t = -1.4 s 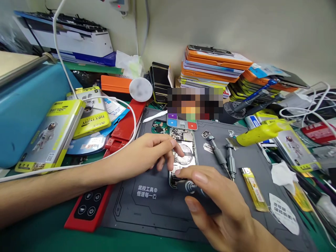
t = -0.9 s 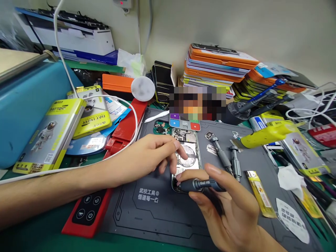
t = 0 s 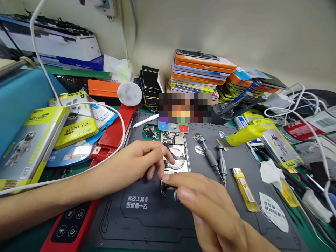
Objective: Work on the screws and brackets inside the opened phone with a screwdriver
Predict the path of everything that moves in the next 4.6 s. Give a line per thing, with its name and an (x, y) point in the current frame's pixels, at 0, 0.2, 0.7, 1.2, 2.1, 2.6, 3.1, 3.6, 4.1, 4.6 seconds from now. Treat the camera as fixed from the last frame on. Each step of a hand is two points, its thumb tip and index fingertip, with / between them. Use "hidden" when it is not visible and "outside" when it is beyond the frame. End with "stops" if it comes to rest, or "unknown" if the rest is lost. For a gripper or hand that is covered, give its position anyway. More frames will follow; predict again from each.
dark gray precision screwdriver: (177, 195) (178, 193) (177, 193) (213, 167) (184, 192) (182, 194) (207, 169) (197, 178) (188, 185) (187, 187)
left hand: (165, 152)/(172, 165) (167, 153)/(172, 166) (168, 151)/(173, 167) (179, 178)/(179, 180) (168, 143)/(157, 168) (166, 141)/(159, 160) (177, 182)/(176, 189) (177, 162)/(173, 174) stops
right hand: (189, 206)/(174, 186) (179, 210)/(172, 190) (183, 209)/(174, 185) (202, 174)/(234, 143) (182, 196)/(180, 179) (189, 202)/(184, 179) (203, 176)/(223, 145) (191, 188)/(202, 159) (189, 193)/(185, 173) (198, 198)/(194, 174)

